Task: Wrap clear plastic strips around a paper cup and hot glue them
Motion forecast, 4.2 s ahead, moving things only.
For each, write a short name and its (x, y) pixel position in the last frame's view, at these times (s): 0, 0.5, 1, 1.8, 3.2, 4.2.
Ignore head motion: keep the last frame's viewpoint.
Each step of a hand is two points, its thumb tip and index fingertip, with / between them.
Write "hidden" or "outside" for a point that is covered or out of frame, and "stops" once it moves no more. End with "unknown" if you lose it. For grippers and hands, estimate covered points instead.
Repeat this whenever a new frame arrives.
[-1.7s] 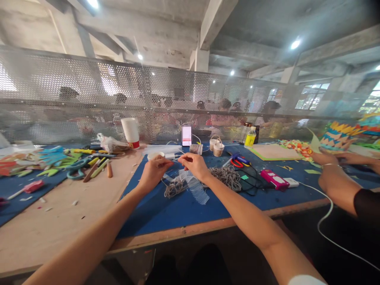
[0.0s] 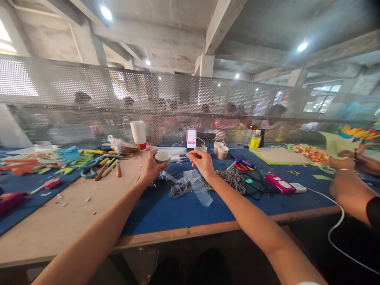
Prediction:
small paper cup: (162, 160) (176, 162) (177, 163) (176, 164) (175, 163) (158, 162)
thin clear plastic strip: (185, 157) (179, 149) (178, 150) (179, 150) (180, 149) hidden
left hand: (169, 162)/(159, 150) (180, 170)/(173, 154) (182, 171)/(175, 154) (181, 171)/(177, 155) (180, 170)/(176, 155) (165, 163)/(158, 152)
right hand: (188, 154)/(187, 156) (182, 146)/(181, 149) (180, 147)/(180, 150) (179, 145)/(179, 149) (182, 146)/(181, 148) (196, 152)/(195, 154)

